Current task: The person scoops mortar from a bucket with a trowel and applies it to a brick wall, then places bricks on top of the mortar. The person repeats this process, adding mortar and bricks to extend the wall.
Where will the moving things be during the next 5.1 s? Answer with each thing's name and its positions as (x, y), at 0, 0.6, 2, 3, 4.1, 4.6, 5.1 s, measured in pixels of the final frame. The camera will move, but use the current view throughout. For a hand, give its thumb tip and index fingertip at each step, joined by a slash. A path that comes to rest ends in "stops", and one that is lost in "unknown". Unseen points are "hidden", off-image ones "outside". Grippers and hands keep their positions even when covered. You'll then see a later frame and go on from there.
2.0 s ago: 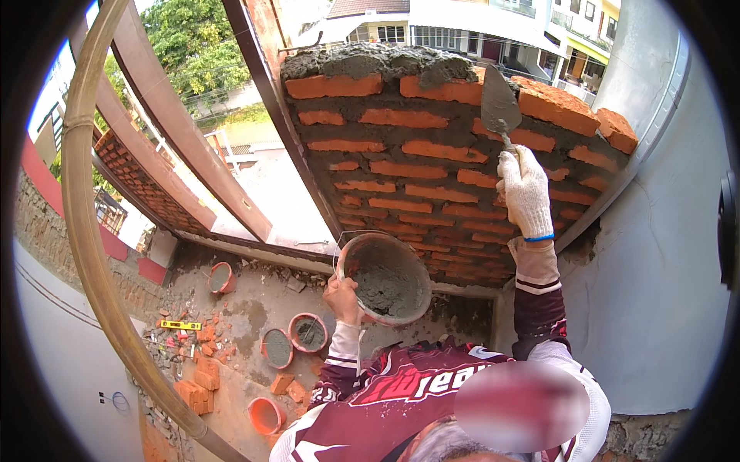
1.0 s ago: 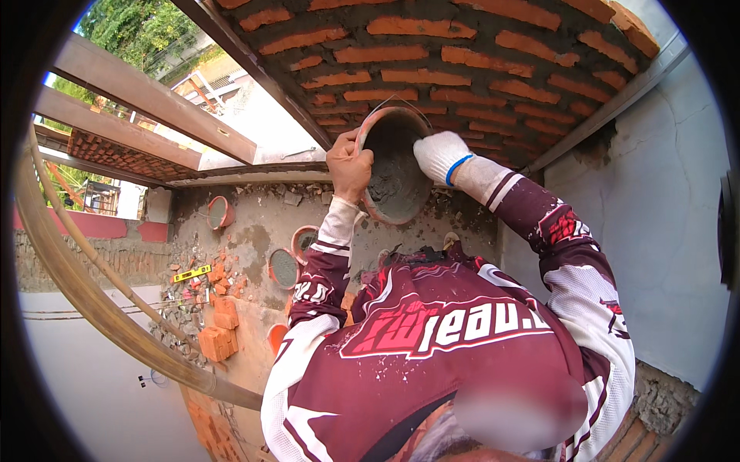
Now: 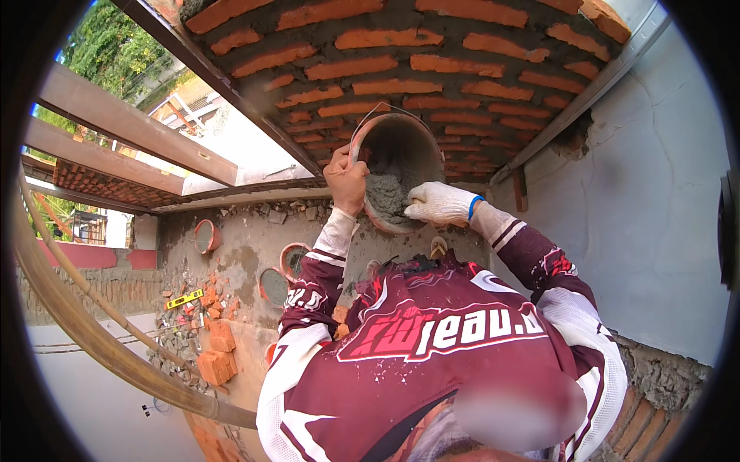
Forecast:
pointed trowel with wooden handle: (394, 204) outside (407, 148) (415, 128) (484, 13) outside outside
worn pinkish mortar bucket: (395, 171) (403, 164) (392, 158) (383, 160) (407, 165) (378, 182) (347, 199)
left hand: (362, 167)/(365, 164) (357, 172)/(358, 171) (357, 155)/(360, 153) (362, 165)/(362, 167) (359, 178)/(359, 168) (337, 197)/(336, 191) (314, 211)/(313, 206)
right hand: (414, 212)/(420, 213) outside (416, 170)/(417, 168) (432, 158)/(432, 152) (531, 34)/(533, 45) outside outside

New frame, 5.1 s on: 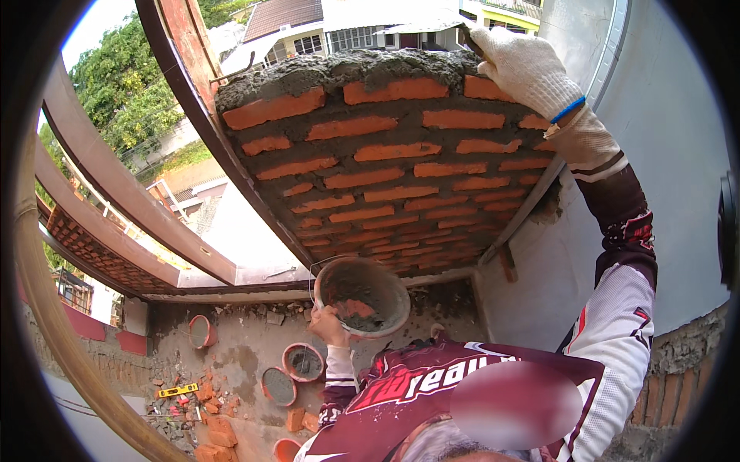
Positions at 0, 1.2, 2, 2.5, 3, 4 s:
pointed trowel with wooden handle: (445, 29) (260, 65) (400, 35) (498, 46) (464, 40) (503, 94)
worn pinkish mortar bucket: (361, 297) (346, 322) (364, 320) (369, 316) (357, 319) (321, 324)
left hand: (331, 309)/(329, 305) (319, 333)/(320, 328) (336, 333)/(331, 328) (339, 326)/(336, 320) (329, 330)/(331, 329) (294, 336)/(293, 331)
right hand: (482, 59)/(476, 30) (312, 67)/(309, 59) (469, 42)/(465, 36) (558, 58)/(534, 44) (499, 52)/(499, 42) (508, 113)/(498, 119)

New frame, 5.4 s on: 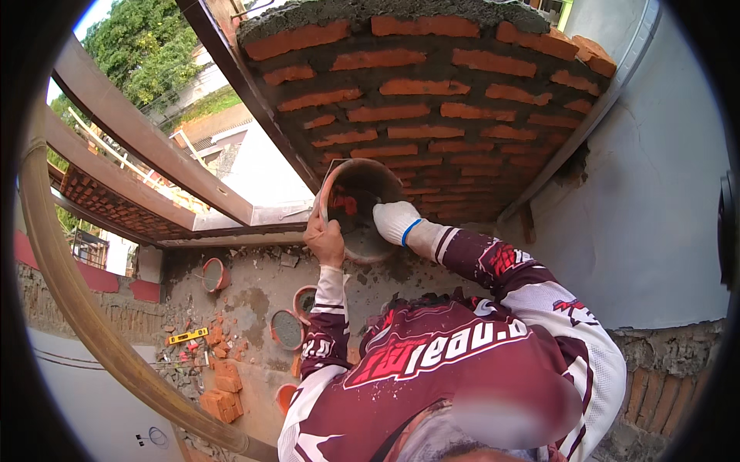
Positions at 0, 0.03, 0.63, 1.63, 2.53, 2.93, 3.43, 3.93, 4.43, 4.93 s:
pointed trowel with wooden handle: (372, 203) (367, 212) (403, 172) (435, 231) (427, 213) (423, 205) (434, 205) (445, 206) (442, 244) (510, 185)
worn pinkish mortar bucket: (361, 209) (361, 204) (412, 195) (431, 203) (432, 199) (429, 200) (438, 200) (444, 193) (448, 204) (453, 213)
left hand: (328, 229)/(324, 211) (328, 224)/(324, 208) (373, 193)/(376, 180) (413, 199)/(413, 199) (418, 207)/(415, 210) (389, 207)/(388, 208) (421, 208)/(417, 212) (409, 204)/(406, 209) (426, 206)/(424, 209) (412, 217)/(413, 212)
right hand: (382, 221)/(386, 219) (387, 223)/(389, 220) (426, 197)/(424, 190) (443, 243)/(450, 245) (453, 219)/(454, 219) (447, 237)/(450, 231) (463, 221)/(463, 219) (474, 229)/(477, 222) (452, 260)/(458, 267) (532, 205)/(523, 209)

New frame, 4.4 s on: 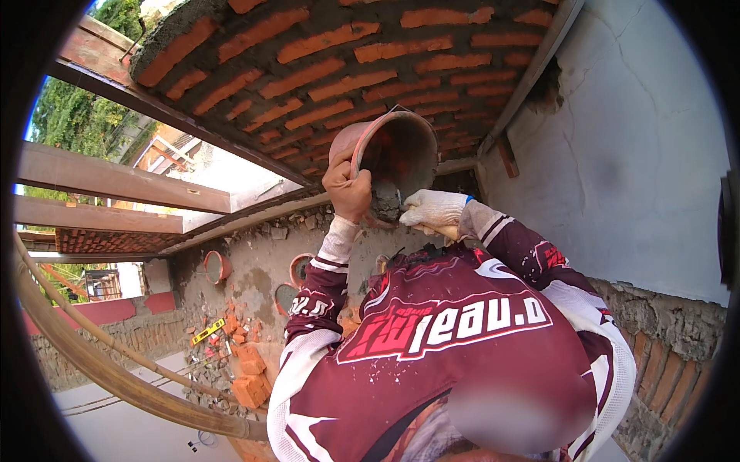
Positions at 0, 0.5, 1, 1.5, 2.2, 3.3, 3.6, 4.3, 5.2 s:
pointed trowel with wooden handle: (392, 206) (445, 130) outside (404, 130) (383, 190) (429, 108) (401, 173) (418, 159) (440, 146)
worn pinkish mortar bucket: (386, 162) (404, 166) (393, 188) (384, 158) (390, 162) (388, 177) (400, 167) (398, 169) (412, 153)
left hand: (361, 170)/(360, 173) (359, 180)/(359, 175) (353, 207)/(353, 204) (348, 173)/(351, 173) (356, 179)/(357, 180) (355, 194)/(357, 191) (368, 186)/(367, 187) (355, 187)/(356, 183) (394, 175)/(387, 185)
right hand: (406, 221)/(417, 227) (476, 150)/(472, 155) outside (450, 148)/(450, 136) (403, 212)/(411, 214) (483, 144)/(485, 127) (432, 186)/(433, 181) (454, 189)/(451, 196) (445, 180)/(447, 172)

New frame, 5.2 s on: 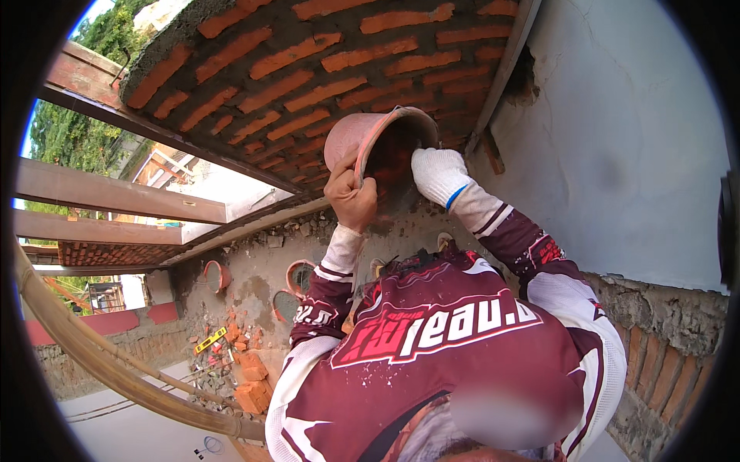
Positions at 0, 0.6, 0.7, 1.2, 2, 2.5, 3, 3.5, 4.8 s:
pointed trowel with wooden handle: (414, 147) (394, 169) (409, 132) outside outside outside outside outside (476, 209)
worn pinkish mortar bucket: (382, 156) (388, 169) (388, 176) (379, 201) (377, 214) (369, 216) (363, 222) (335, 228) (374, 317)
left hand: (364, 179)/(358, 188) (348, 181)/(349, 177) (344, 189)/(345, 185) (337, 215)/(341, 214) (331, 234)/(333, 233) (316, 241)/(318, 240) (306, 245)/(309, 244) (283, 249)/(287, 249) (350, 343)/(359, 344)
right hand: (421, 180)/(424, 173) (426, 188)/(422, 198) (448, 157)/(442, 170) outside outside outside outside outside (473, 221)/(479, 219)

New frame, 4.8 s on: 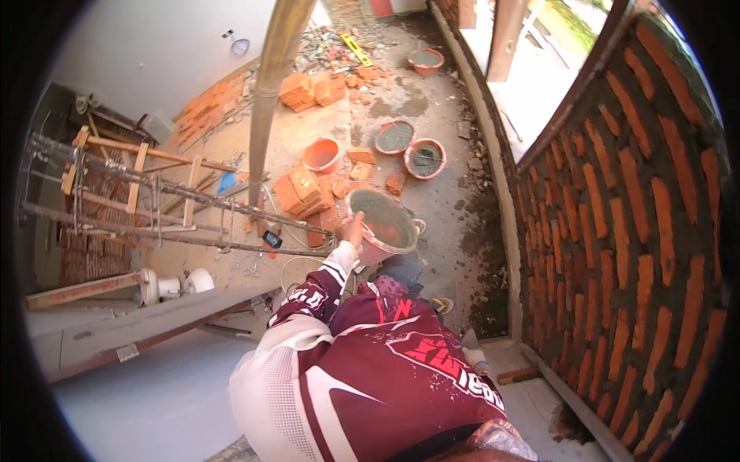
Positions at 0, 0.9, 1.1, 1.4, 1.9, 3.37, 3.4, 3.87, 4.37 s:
pointed trowel with wooden handle: (472, 350) (449, 291) (442, 277) (441, 277) (420, 308) (459, 274) (461, 270) (461, 213) (508, 229)
worn pinkish mortar bucket: (379, 224) (318, 134) (294, 120) (242, 152) stops
orange mortar bucket: (424, 159) (424, 159) (424, 159) (424, 159) (431, 170) (445, 240) (443, 239) (449, 216) (472, 230)
left hand: (362, 212)/(359, 219) (292, 134)/(295, 146) (307, 128)/(304, 140) (401, 167)/(397, 154) (442, 183)/(430, 179) (440, 235)/(429, 230) (438, 233)/(427, 229) (441, 186)/(450, 179) (466, 197)/(475, 188)
right hand: (462, 345)/(462, 351) (442, 300)/(442, 306) (435, 286)/(437, 294) (432, 287)/(433, 293) (414, 309)/(413, 314) (443, 295)/(452, 296) (445, 292)/(454, 293) (457, 246)/(465, 240) (492, 277)/(500, 275)

